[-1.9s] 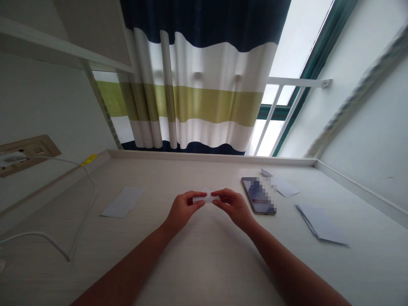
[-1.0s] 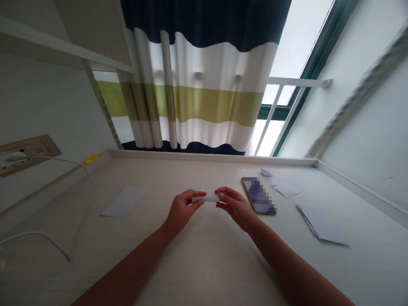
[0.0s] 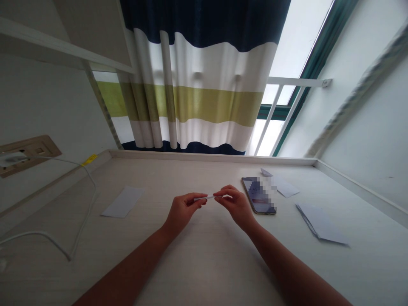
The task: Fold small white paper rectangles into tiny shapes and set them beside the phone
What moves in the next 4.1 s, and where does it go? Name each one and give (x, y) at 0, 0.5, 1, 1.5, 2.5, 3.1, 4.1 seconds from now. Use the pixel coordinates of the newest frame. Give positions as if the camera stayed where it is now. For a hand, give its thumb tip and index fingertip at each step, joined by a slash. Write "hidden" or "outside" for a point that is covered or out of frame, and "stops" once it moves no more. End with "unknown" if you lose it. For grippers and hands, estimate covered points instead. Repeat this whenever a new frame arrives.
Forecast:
small folded white paper: (207, 197) (205, 201) (208, 203) (209, 202) (209, 200) (210, 208) (207, 202)
left hand: (205, 201)/(207, 195) (208, 202)/(209, 198) (208, 202)/(209, 202) (207, 200)/(210, 198) (204, 198)/(210, 197) (206, 200)/(212, 204) (209, 201)/(206, 201)
right hand: (215, 198)/(213, 195) (214, 199)/(213, 198) (212, 201)/(211, 200) (215, 196)/(214, 197) (218, 195)/(217, 190) (218, 197)/(216, 194) (207, 207)/(208, 204)

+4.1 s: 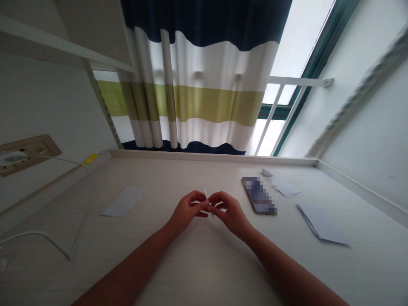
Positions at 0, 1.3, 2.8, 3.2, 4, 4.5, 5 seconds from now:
small folded white paper: (208, 202) (210, 205) (217, 204) (217, 208) (210, 204) (209, 202) (208, 199)
left hand: (210, 201)/(206, 201) (213, 208)/(208, 209) (216, 210)/(209, 203) (213, 202)/(213, 204) (208, 199)/(208, 200) (209, 199)/(208, 196) (210, 203)/(209, 200)
right hand: (207, 207)/(209, 204) (207, 208)/(206, 201) (218, 208)/(214, 202) (216, 207)/(212, 206) (216, 205)/(210, 198) (210, 202)/(211, 201) (212, 201)/(212, 198)

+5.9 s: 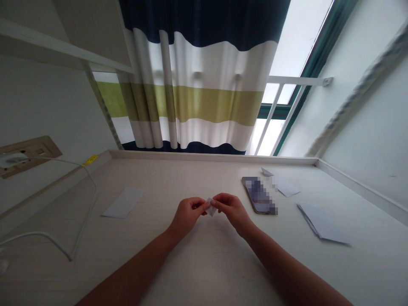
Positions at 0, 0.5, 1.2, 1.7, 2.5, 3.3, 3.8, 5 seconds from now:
small folded white paper: (211, 207) (214, 211) (205, 200) (205, 200) (204, 200) (208, 198) (207, 199) (208, 206)
left hand: (212, 204)/(211, 209) (213, 207)/(213, 213) (206, 199)/(205, 203) (207, 200)/(206, 203) (207, 204)/(204, 204) (210, 202)/(210, 199) stops

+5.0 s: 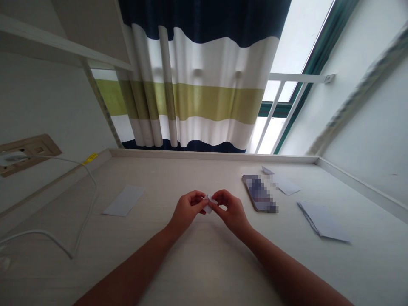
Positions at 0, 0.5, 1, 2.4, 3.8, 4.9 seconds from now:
left hand: (211, 201)/(209, 199) (208, 197)/(209, 200) (207, 198)/(206, 204) (208, 202)/(205, 201) (206, 196)/(208, 194) (212, 204)/(221, 201)
right hand: (209, 204)/(213, 201) (213, 197)/(216, 195) (214, 196)/(217, 194) (209, 204)/(209, 206) (210, 203)/(211, 200) (214, 204)/(211, 204)

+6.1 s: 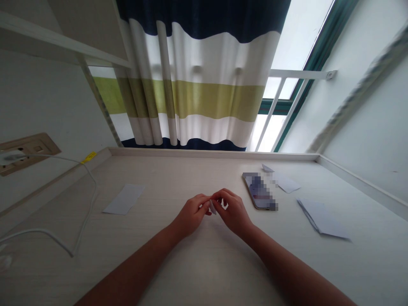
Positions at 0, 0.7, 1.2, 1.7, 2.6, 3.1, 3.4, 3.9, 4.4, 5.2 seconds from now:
small folded white paper: (213, 207) (211, 205) (210, 204) (208, 197) (208, 194) (209, 197) (209, 198) stops
left hand: (212, 202)/(220, 203) (210, 200)/(210, 202) (211, 202)/(210, 200) (206, 196)/(204, 190) (206, 197)/(205, 194) (205, 194)/(205, 197) (205, 193)/(204, 197) (205, 195)/(205, 197) (207, 197)/(206, 201) (209, 199)/(207, 194)
right hand: (215, 201)/(212, 203) (213, 198)/(211, 199) (214, 195)/(216, 199) (214, 196)/(214, 191) (214, 197)/(212, 193) (214, 197)/(215, 194) (214, 195)/(215, 196) (212, 198)/(212, 196) stops

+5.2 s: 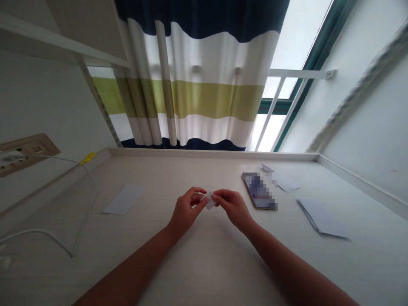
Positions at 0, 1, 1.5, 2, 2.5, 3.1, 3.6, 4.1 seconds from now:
right hand: (211, 196)/(210, 199) (209, 198)/(208, 201) (210, 199)/(215, 197) (210, 199)/(210, 196) (212, 198)/(210, 190) (212, 198)/(212, 194) stops

